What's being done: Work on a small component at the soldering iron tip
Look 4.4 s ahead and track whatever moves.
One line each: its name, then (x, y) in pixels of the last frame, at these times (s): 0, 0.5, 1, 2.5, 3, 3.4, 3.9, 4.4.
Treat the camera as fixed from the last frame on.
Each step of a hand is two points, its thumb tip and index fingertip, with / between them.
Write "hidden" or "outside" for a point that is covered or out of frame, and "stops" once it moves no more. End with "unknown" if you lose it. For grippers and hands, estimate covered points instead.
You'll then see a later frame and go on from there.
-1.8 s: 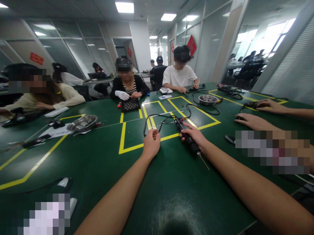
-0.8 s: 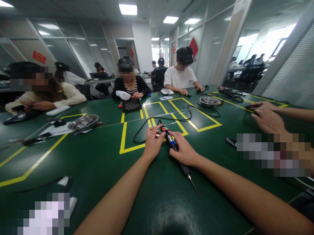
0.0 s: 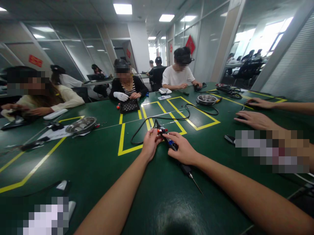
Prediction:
black and blue corded soldering tool: (178, 155) (177, 154) (193, 135) (176, 153) (176, 152) (175, 152) (177, 154) (182, 144)
small orange component: (159, 131) hidden hidden (159, 129) (157, 132) (161, 129) (165, 125) (169, 121)
left hand: (157, 128)/(157, 129) (158, 129)/(161, 131) (165, 135)/(162, 132) (161, 132)/(159, 126) (159, 130)/(159, 130) (157, 129)/(156, 130) (158, 129)/(162, 130) (159, 131)/(159, 131)
right hand: (171, 150)/(162, 135) (168, 151)/(162, 135) (185, 127)/(184, 121) (166, 148)/(166, 138) (166, 147)/(168, 133) (166, 148)/(167, 134) (167, 151)/(162, 134) (174, 136)/(172, 125)

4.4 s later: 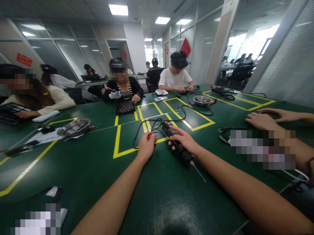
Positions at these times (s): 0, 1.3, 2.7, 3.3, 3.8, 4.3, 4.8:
black and blue corded soldering tool: (178, 145) (172, 153) (174, 152) (174, 152) (173, 153) (174, 156) (180, 140)
small orange component: (165, 122) (156, 130) (153, 133) hidden hidden hidden (168, 120)
right hand: (170, 138)/(168, 126) (165, 149)/(163, 131) (167, 149)/(166, 133) (166, 150)/(165, 134) (165, 150)/(165, 134) (167, 153)/(159, 136) (173, 136)/(171, 124)

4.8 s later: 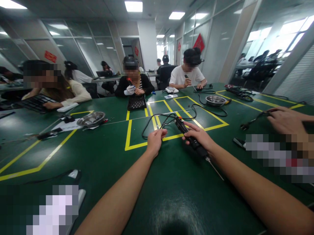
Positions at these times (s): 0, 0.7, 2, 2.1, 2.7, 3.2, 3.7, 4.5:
black and blue corded soldering tool: (191, 139) (186, 149) (182, 150) (182, 151) (182, 150) (183, 150) (183, 152) (185, 154)
small orange component: (181, 118) (172, 124) (162, 131) (162, 131) hidden hidden hidden hidden
right hand: (185, 135)/(183, 123) (179, 146)/(174, 129) (174, 146)/(174, 138) (174, 146)/(174, 139) (174, 147)/(173, 139) (174, 147)/(173, 140) (174, 148)/(172, 141) (175, 150)/(169, 134)

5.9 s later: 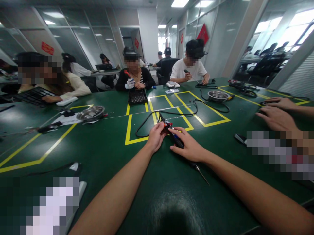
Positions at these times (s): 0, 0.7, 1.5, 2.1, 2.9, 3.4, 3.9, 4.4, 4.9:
black and blue corded soldering tool: (184, 148) (185, 142) (198, 131) (194, 134) (183, 146) stops
small orange component: hidden (169, 120) (179, 116) (186, 114) (165, 123) (162, 124) (161, 127) hidden hidden
left hand: (165, 123)/(166, 123) (166, 122)/(168, 123) (167, 129)/(165, 125) (168, 129)/(165, 125) (169, 126)/(164, 117) (169, 125)/(166, 123) (167, 126)/(165, 124) (164, 123)/(164, 125) (164, 122)/(166, 126)
right hand: (172, 148)/(168, 129) (177, 140)/(173, 123) (193, 124)/(193, 117) (187, 128)/(186, 118) (176, 141)/(174, 125) (173, 140)/(174, 130) stops

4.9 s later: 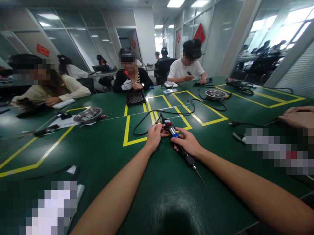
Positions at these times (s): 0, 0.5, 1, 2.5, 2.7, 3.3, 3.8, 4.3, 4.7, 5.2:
black and blue corded soldering tool: (179, 144) (179, 145) (179, 144) (183, 145) (191, 132) (190, 135) (182, 145) (178, 146) stops
small orange component: hidden hidden hidden (167, 122) (181, 112) (182, 113) (168, 119) (163, 122) (159, 123) (159, 126)
left hand: (162, 122)/(164, 126) (162, 123)/(162, 128) (163, 124)/(163, 128) (165, 123)/(167, 125) (165, 126)/(165, 124) (167, 129)/(167, 124) (167, 124)/(166, 122) (167, 126)/(165, 121) (164, 124)/(162, 119) (164, 125)/(163, 123)
right hand: (171, 139)/(172, 128) (171, 140)/(172, 128) (171, 140)/(172, 128) (174, 139)/(170, 125) (185, 126)/(183, 117) (183, 128)/(183, 118) (174, 139)/(170, 125) (170, 139)/(171, 129) (170, 140)/(170, 130) (171, 138)/(172, 129)

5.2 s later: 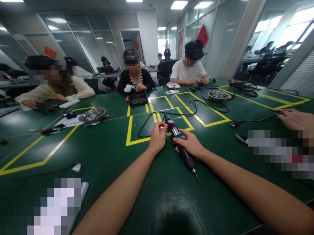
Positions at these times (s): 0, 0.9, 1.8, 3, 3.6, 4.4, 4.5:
black and blue corded soldering tool: (181, 146) (181, 146) (180, 147) (182, 146) (184, 148) (192, 137) (187, 139)
small orange component: (161, 127) (161, 125) hidden hidden hidden (186, 114) (179, 116)
left hand: (167, 126)/(165, 124) (164, 123)/(163, 126) (164, 125)/(165, 128) (167, 124)/(169, 124) (170, 125)/(171, 125) (171, 127)/(172, 129) (170, 126)/(170, 126)
right hand: (173, 140)/(175, 130) (173, 140)/(174, 130) (173, 141)/(173, 129) (175, 140)/(172, 130) (176, 143)/(172, 127) (186, 129)/(186, 119) (181, 134)/(180, 121)

